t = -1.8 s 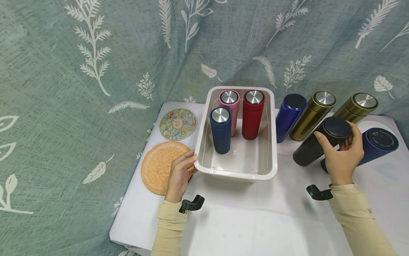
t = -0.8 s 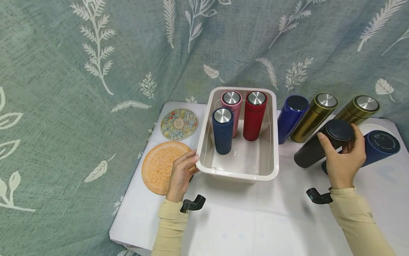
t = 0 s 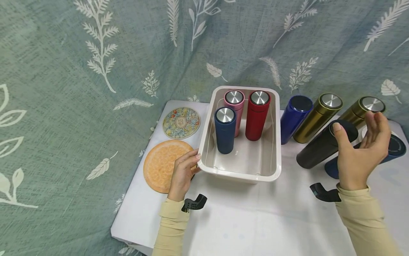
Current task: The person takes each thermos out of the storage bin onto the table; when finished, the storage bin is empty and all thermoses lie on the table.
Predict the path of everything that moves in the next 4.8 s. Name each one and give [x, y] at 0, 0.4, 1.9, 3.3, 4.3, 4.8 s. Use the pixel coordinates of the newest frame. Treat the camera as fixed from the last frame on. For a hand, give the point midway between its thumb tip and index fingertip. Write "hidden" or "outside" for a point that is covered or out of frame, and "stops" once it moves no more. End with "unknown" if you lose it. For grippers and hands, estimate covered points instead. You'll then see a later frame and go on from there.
right hand: [346, 118] [331, 111] [250, 112] [221, 119] [215, 119] [217, 120]

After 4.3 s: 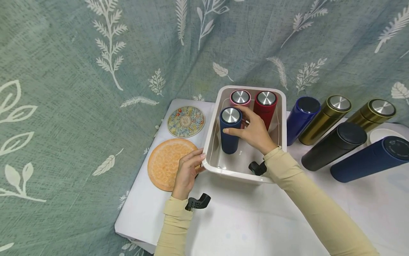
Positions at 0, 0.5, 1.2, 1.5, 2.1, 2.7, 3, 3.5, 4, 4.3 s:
small navy thermos with silver lid: [230, 130] [231, 130] [233, 131] [236, 132] [243, 136] [247, 134] [250, 132] [256, 133] [274, 127] [294, 124]
right hand: [221, 119] [223, 120] [226, 119] [228, 120] [236, 123] [240, 120] [243, 120] [249, 120] [269, 118] [292, 112]

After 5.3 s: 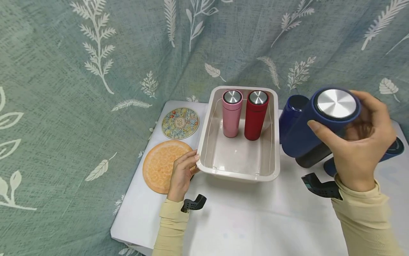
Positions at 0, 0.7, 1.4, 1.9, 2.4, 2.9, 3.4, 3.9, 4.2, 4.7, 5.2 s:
small navy thermos with silver lid: [319, 123] [302, 134] [293, 138] stops
right hand: [322, 106] [303, 118] [288, 127] [286, 130] [286, 131] [285, 129] [286, 130] [289, 132] [290, 132] [286, 130] [281, 124]

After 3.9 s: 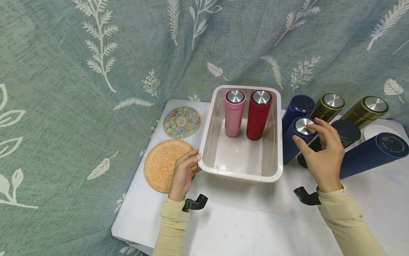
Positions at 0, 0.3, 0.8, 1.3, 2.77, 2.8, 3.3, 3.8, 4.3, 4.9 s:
right hand: [292, 132] [293, 132] [290, 130] [285, 124] [264, 104] [264, 104] [256, 103] [255, 101] stops

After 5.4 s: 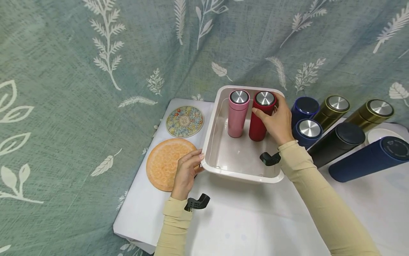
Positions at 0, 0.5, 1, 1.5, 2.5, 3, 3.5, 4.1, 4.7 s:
red thermos with silver lid: [261, 116] [261, 117] [262, 117] [262, 118] [260, 121] [258, 126] [256, 125] [261, 123] [283, 123]
right hand: [255, 100] [255, 102] [253, 103] [255, 104] [252, 111] [251, 113] [250, 112] [254, 107] [280, 110]

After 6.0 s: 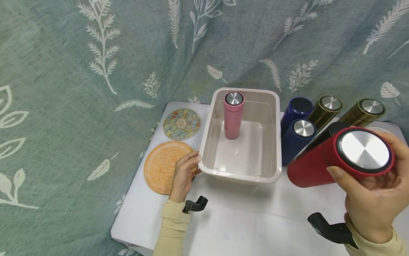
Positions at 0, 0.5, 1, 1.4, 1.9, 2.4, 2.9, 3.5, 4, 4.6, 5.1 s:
red thermos with silver lid: [339, 159] [340, 169] [340, 172] [346, 177] [357, 183] [369, 188] [369, 191] [369, 189] [367, 186] stops
right hand: [340, 152] [346, 156] [346, 158] [354, 164] [369, 172] [386, 179] [390, 182] [391, 179] [384, 177] stops

